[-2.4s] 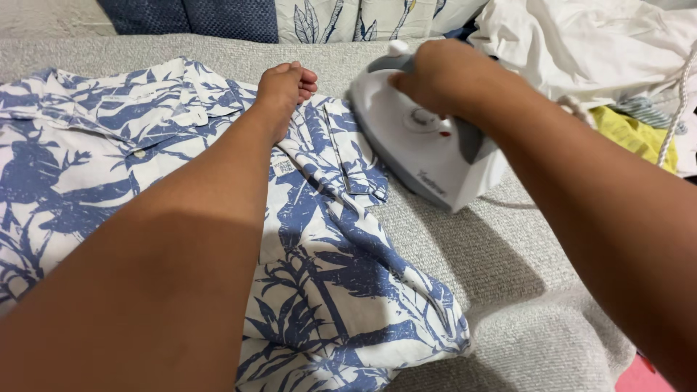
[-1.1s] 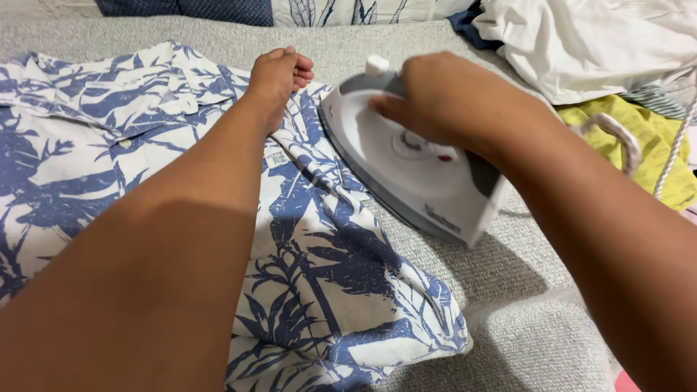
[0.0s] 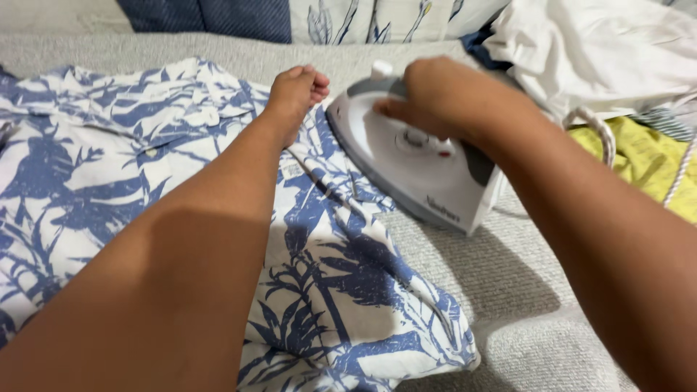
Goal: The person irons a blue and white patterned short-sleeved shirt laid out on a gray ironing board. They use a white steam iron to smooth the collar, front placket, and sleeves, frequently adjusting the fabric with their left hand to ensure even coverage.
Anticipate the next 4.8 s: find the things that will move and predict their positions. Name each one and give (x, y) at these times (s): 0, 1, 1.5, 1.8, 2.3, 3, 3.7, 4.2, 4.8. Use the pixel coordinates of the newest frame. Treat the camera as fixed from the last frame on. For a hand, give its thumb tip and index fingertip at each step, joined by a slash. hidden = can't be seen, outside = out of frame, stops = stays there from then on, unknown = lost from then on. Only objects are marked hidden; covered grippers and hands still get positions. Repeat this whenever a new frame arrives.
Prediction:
white and gray steam iron: (416, 150) (427, 165) (417, 132) (430, 175) (414, 146) (421, 133) (426, 140) (420, 169) (406, 150)
blue and white patterned shirt: (202, 201) (196, 235) (199, 232) (197, 236) (200, 232) (202, 230) (197, 235) stops
left hand: (311, 64)/(326, 81) (362, 203)/(363, 187) (365, 213)/(371, 203) (359, 212)/(368, 207) (359, 212)/(362, 219) (364, 211)/(369, 203) (362, 211)/(367, 209) (352, 202)/(353, 204) (358, 209)/(360, 217)
right hand: (379, 111)/(418, 112) (390, 118)/(432, 112) (382, 92)/(428, 104) (394, 133)/(435, 120) (376, 106)/(422, 102) (387, 91)/(438, 101) (393, 97)/(437, 93) (380, 127)/(412, 126) (372, 108)/(424, 113)

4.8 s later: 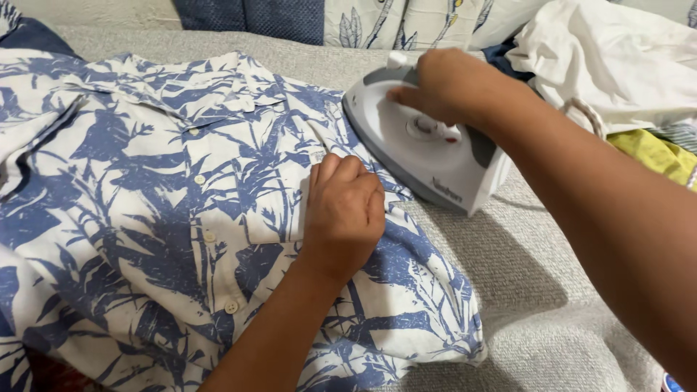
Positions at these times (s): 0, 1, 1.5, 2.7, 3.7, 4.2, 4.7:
white and gray steam iron: (425, 136) (533, 89) (540, 45) (531, 34) stops
left hand: (376, 189)/(378, 198) (421, 166)/(379, 151) (375, 148)/(362, 139) (463, 164)/(461, 149) (386, 201)/(376, 198) (439, 149)/(425, 122) (447, 158)/(408, 118)
right hand: (393, 99)/(443, 105) (502, 52)/(534, 59) outside/(540, 25) (483, 113)/(495, 142) (450, 177)/(480, 149) (456, 183)/(464, 174) (534, 70)/(578, 57)

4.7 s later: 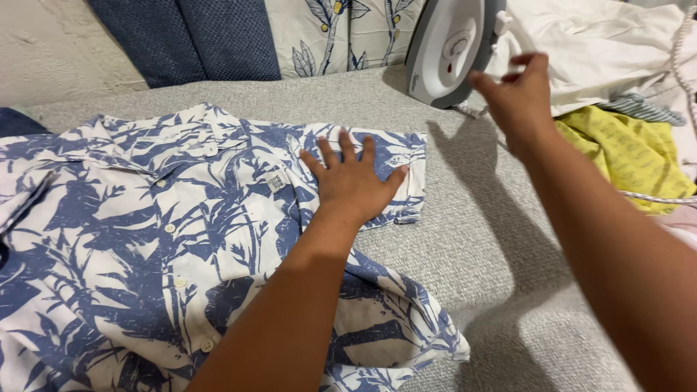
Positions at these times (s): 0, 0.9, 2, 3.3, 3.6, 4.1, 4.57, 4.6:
white and gray steam iron: (453, 49) (509, 116) (438, 169) (403, 152) (398, 144) (393, 100) (476, 163) (471, 168)
left hand: (404, 170)/(366, 137) (434, 238)/(426, 203) (384, 256)/(368, 235) (297, 166)/(294, 170) stops
right hand: (473, 78)/(512, 61) (490, 83)/(505, 78) (416, 153)/(439, 134) (379, 137)/(410, 127) (376, 126)/(400, 110) (375, 81)/(398, 76) (450, 142)/(472, 130) (448, 151)/(468, 138)

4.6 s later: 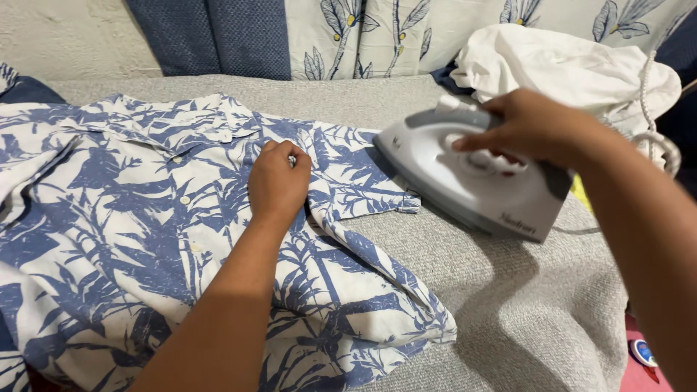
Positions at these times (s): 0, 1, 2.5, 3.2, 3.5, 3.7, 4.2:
white and gray steam iron: (476, 169) (456, 162) (429, 140) (420, 144) (418, 147) (419, 129) (412, 151)
blue and white patterned shirt: (215, 223) (217, 222) (212, 230) (206, 236) stops
left hand: (304, 155)/(300, 161) (320, 154)/(315, 156) (339, 220)/(336, 221) (332, 224)/(332, 216) stops
right hand: (455, 151)/(474, 142) (447, 142)/(459, 131) (447, 120)/(418, 92) (441, 124)/(410, 97) (436, 125)/(410, 96) (438, 108)/(409, 82) (433, 117)/(400, 100)

